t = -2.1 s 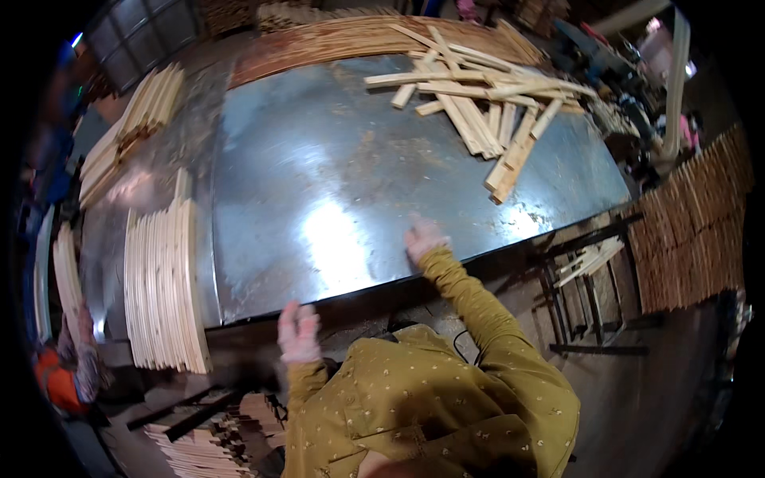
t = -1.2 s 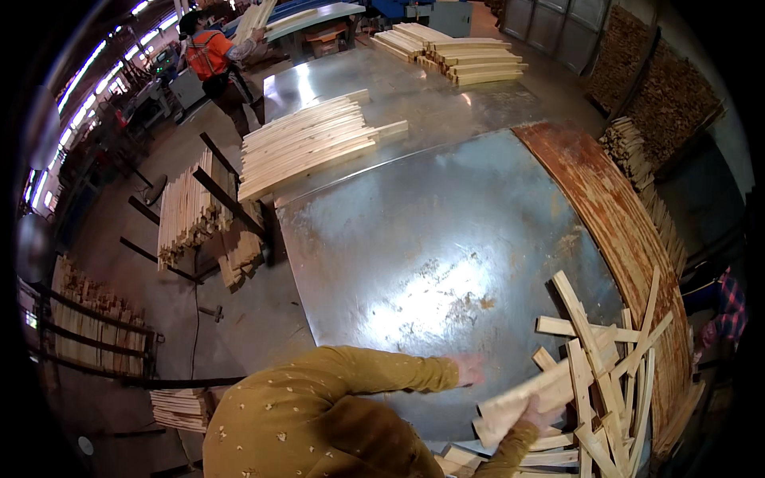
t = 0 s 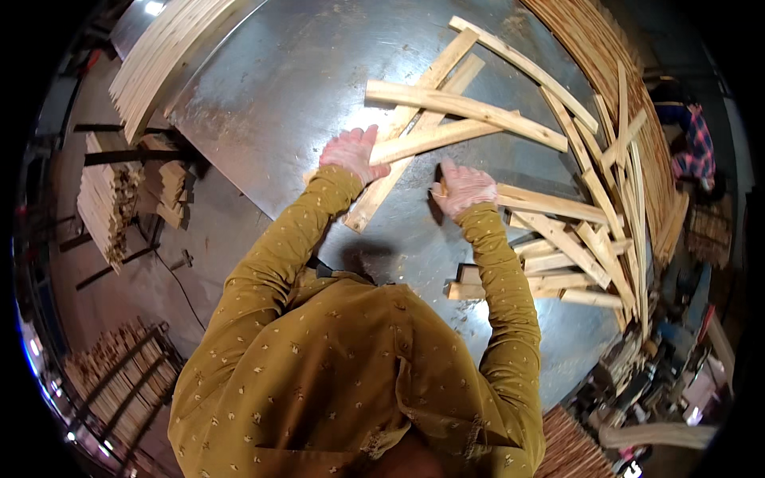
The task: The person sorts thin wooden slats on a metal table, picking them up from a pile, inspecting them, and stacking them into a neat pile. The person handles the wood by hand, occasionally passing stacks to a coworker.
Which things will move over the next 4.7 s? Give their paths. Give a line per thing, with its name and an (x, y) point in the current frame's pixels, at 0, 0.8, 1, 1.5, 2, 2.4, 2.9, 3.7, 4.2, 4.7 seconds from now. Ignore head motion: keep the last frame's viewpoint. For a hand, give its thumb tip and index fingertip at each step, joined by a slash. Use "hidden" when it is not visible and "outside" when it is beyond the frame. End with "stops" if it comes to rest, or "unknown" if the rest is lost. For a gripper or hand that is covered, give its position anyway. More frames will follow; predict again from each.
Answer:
curved wooden slat: hidden (295, 109) (307, 109) (284, 98) (313, 93) (309, 88) (299, 75) (297, 71) (277, 92) (277, 92)
curved wooden slat: (469, 109) (465, 109) (433, 89) (407, 111) (322, 90) (317, 91) (305, 79) (303, 74) (286, 94) (286, 94)
curved wooden slat: (418, 142) (383, 147) (375, 145) (406, 108) (327, 106) (319, 93) (308, 84) (306, 80) (291, 101) (291, 101)
curved wooden slat: (417, 94) (417, 94) (417, 94) (417, 94) (417, 94) (400, 108) (315, 89) (309, 86) (295, 107) (295, 107)
curved wooden slat: (422, 129) (422, 129) (422, 129) (422, 129) (422, 129) (422, 129) (422, 129) (422, 129) (411, 105) (241, 70)
curved wooden slat: hidden hidden hidden hidden hidden (543, 149) (531, 144) (314, 88) (300, 111) (300, 111)
curved wooden slat: hidden hidden hidden hidden hidden hidden hidden (559, 160) (559, 160) (504, 119)
left hand: (384, 167)/(370, 127) (266, 129)/(302, 142) (289, 148)/(290, 148) (275, 147)/(271, 138) (302, 141)/(284, 122) (299, 145)/(280, 114) (285, 155)/(261, 120) (281, 165)/(252, 122) (392, 171)/(402, 167) (224, 119)/(214, 110)
right hand: (443, 184)/(452, 175) (481, 132)/(496, 106) (453, 142)/(477, 112) (412, 129)/(427, 132) (321, 94)/(347, 102) (369, 126)/(413, 110) (487, 131)/(525, 117) (317, 101)/(352, 72) (433, 122)/(476, 111) (528, 177)/(548, 141)

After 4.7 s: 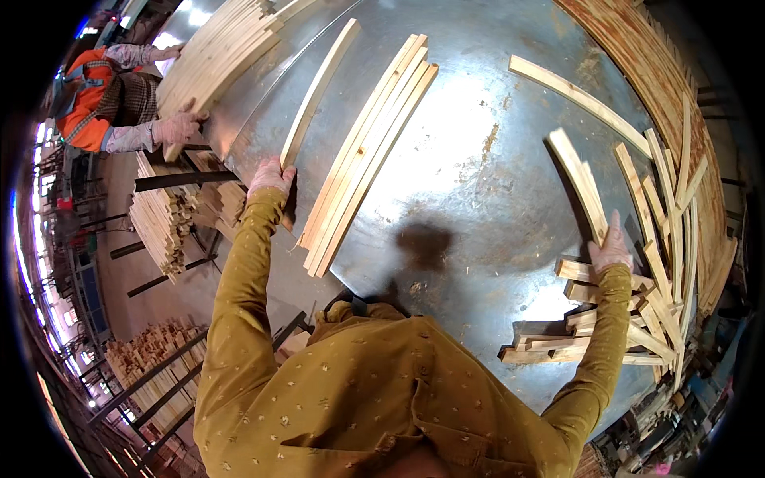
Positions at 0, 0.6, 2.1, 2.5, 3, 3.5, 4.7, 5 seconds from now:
curved wooden slat: (302, 117) (321, 117) stops
curved wooden slat: (586, 100) (586, 100) (586, 100) (586, 100) (586, 100) (586, 100) (564, 102) (550, 168)
curved wooden slat: (582, 194) (444, 217) (317, 197) (340, 244) (326, 94) hidden hidden hidden
curved wooden slat: (593, 203) (490, 189) (394, 151) stops
curved wooden slat: hidden hidden hidden hidden (646, 299) (590, 234) (566, 111) (542, 183)
left hand: (289, 167)/(277, 155) (437, 244)/(438, 237) (349, 257)/(344, 232) (310, 220)/(302, 193) (289, 159)/(275, 127) (525, 282)/(532, 230) (430, 211)/(405, 176) (533, 239)/(530, 223)
right hand: (596, 246)/(619, 210) (486, 175)/(480, 173) (332, 224)/(345, 198) (424, 203)/(416, 164) (614, 306)/(629, 291) (572, 211)/(584, 194) (576, 132)/(587, 121) (559, 185)/(550, 186)

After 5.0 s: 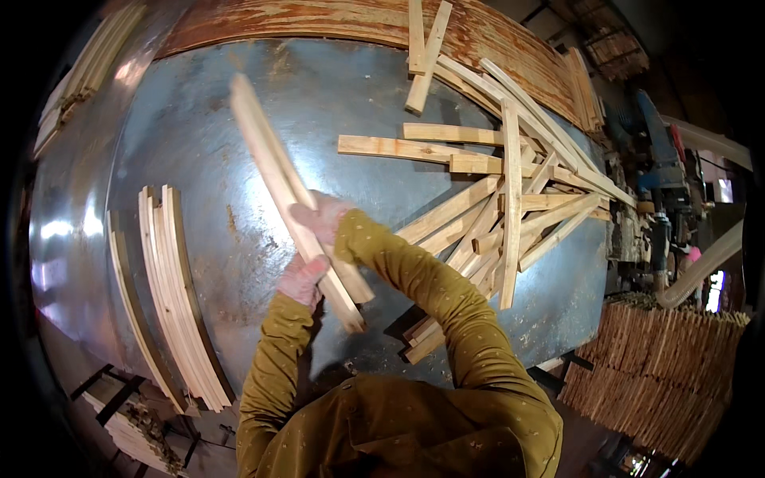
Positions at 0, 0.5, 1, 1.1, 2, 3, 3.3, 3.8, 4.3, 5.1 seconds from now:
curved wooden slat: (296, 191) (286, 232) (282, 234) (269, 252) hidden hidden hidden hidden hidden hidden
curved wooden slat: (290, 215) (277, 239) (275, 239) (262, 257) hidden hidden hidden hidden hidden hidden
pair of wooden slats: (424, 42) (408, 28) (387, 65) (370, 106) (232, 298) (254, 302) (221, 294) (223, 302) hidden hidden
curved wooden slat: hidden hidden hidden hidden (408, 290) (407, 161) (321, 252) (232, 299) hidden hidden
curved wooden slat: hidden hidden hidden hidden hidden (403, 261) (403, 261) (420, 230) (286, 403) (150, 306)
left hand: (323, 263)/(320, 248) (317, 271)/(318, 277) (312, 279)/(311, 278) (290, 289)/(282, 285) (265, 342)/(234, 332) (274, 344)/(254, 338) (239, 343)/(202, 333) (272, 341)/(233, 317) (263, 370)/(224, 324) (169, 337)/(143, 332)
right hand: (292, 209)/(305, 207) (363, 76)/(399, 54) (399, 89)/(377, 87) (394, 133)/(366, 130) (287, 388)/(285, 371) (397, 203)/(394, 193) (315, 323)/(312, 308) (386, 237)/(434, 216) (389, 322)/(349, 329) (422, 267)/(450, 231)

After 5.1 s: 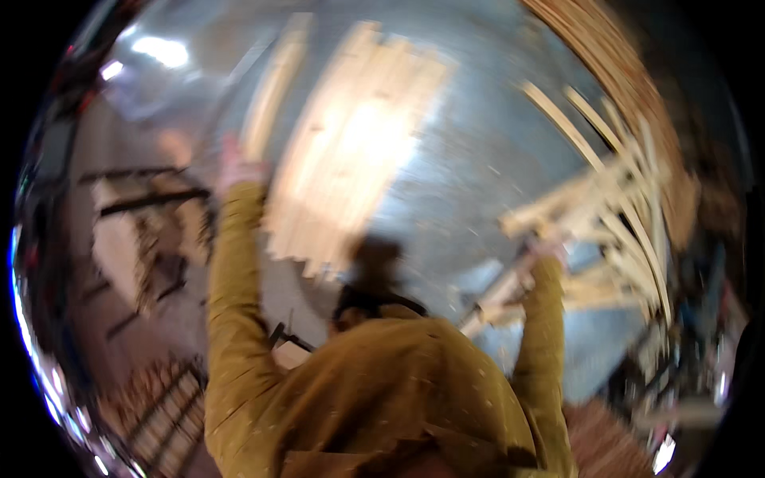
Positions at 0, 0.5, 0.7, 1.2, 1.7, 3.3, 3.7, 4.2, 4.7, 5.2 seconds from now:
curved wooden slat: (265, 119) (247, 148) stops
curved wooden slat: (562, 227) (477, 165) (440, 166) (392, 157) (380, 166) hidden hidden hidden hidden hidden
curved wooden slat: hidden (477, 202) (466, 209) (400, 163) (390, 170) hidden hidden hidden hidden hidden
curved wooden slat: hidden (549, 187) (549, 187) (564, 168) (548, 211) (485, 214) hidden hidden hidden hidden
curved wooden slat: hidden (563, 183) (563, 183) (563, 183) (549, 148) (439, 139) (441, 153) hidden hidden hidden
bunch of wooden slats: hidden hidden hidden hidden hidden (590, 178) (534, 207) (459, 215) (453, 181) (482, 191)
left hand: (263, 160)/(232, 141) (462, 214)/(454, 198) (413, 218)/(397, 210) (373, 236)/(370, 202) (466, 217)/(461, 206) (414, 228)/(408, 190) (513, 253)/(505, 235) (458, 214)/(419, 175) (443, 195)/(429, 183) (425, 213)/(404, 177)
right hand: (533, 240)/(566, 228) (489, 180)/(478, 170) (455, 211)/(451, 202) (484, 181)/(513, 173) (531, 196)/(562, 183) (584, 235)/(604, 199) (554, 164)/(535, 152) (472, 193)/(474, 189) (436, 228)/(455, 203) (469, 227)/(486, 203)

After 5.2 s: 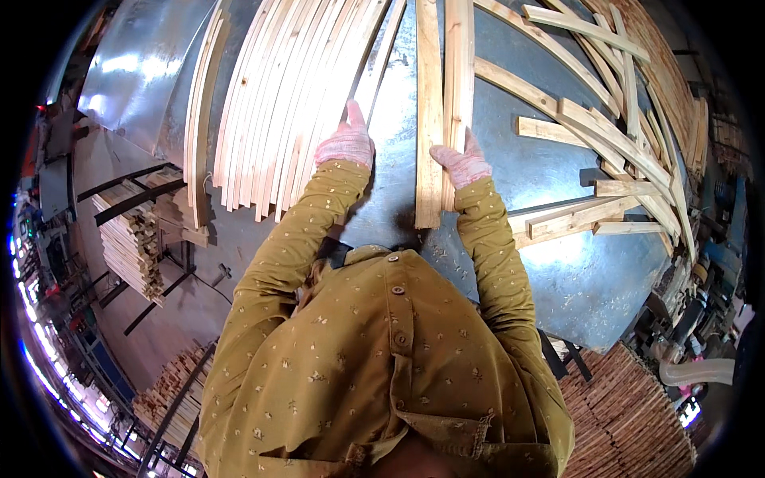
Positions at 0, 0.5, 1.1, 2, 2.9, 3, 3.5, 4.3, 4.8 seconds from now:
bunch of wooden slats: (442, 108) (341, 33) hidden hidden hidden hidden hidden hidden hidden
curved wooden slat: hidden (441, 66) (405, 73) (392, 107) (410, 82) (410, 98) (360, 102) hidden hidden
pair of wooden slats: hidden hidden hidden (232, 94) (298, 125) (233, 124) (195, 103) (179, 127) (179, 127)
curved wooden slat: hidden hidden hidden hidden hidden hidden hidden (244, 74) (508, 381)
left hand: (379, 140)/(351, 108) (332, 115)/(324, 85) (350, 35)/(347, 12) outside (326, 106)/(286, 81) (258, 86)/(238, 69) (209, 119)/(190, 101) (267, 72)/(255, 70) (324, 144)/(320, 98)
right hand: (431, 148)/(454, 123) (398, 131)/(417, 119) (366, 152)/(394, 125) (380, 142)/(409, 122) (387, 116)/(389, 116) (374, 131)/(398, 131) (330, 158)/(370, 130) (286, 174)/(298, 120) (474, 353)/(475, 356)

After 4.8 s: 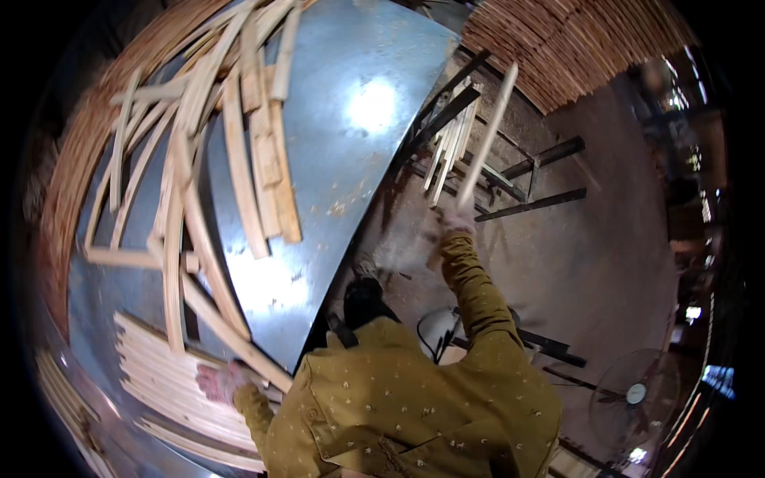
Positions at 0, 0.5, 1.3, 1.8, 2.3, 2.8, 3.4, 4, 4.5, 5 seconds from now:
curved wooden slat: (480, 155) (466, 135) hidden hidden hidden hidden hidden hidden hidden hidden
curved wooden slat: (221, 323) (226, 324) (234, 327) (238, 346) (219, 341) (184, 369) (183, 421) stops
curved wooden slat: hidden hidden (159, 314) (154, 320) (157, 290) (150, 282) (174, 303) (167, 324) (164, 355) (163, 383)
curved wooden slat: hidden hidden hidden hidden (136, 249) (132, 251) (128, 253) (127, 220) (149, 310) (167, 340)
curved wooden slat: hidden hidden hidden hidden hidden hidden hidden (108, 263) (108, 263) (135, 257)
left hand: (232, 367)/(197, 369) (185, 354)/(161, 356) (278, 434)/(286, 425) (282, 456)/(287, 452) (259, 372)/(236, 370) (193, 387)/(201, 365) (212, 430)/(208, 438) (212, 339)/(195, 338) (189, 367)/(196, 351) (176, 405)/(185, 373)
right hand: (445, 204)/(453, 199) (456, 163)/(465, 165) (234, 367)/(220, 343) (199, 326)/(176, 299) (204, 268)/(181, 243) (156, 298)/(159, 291) (181, 280)/(170, 248) (175, 202)/(154, 182) (185, 320)/(171, 302) (148, 242)/(132, 227)

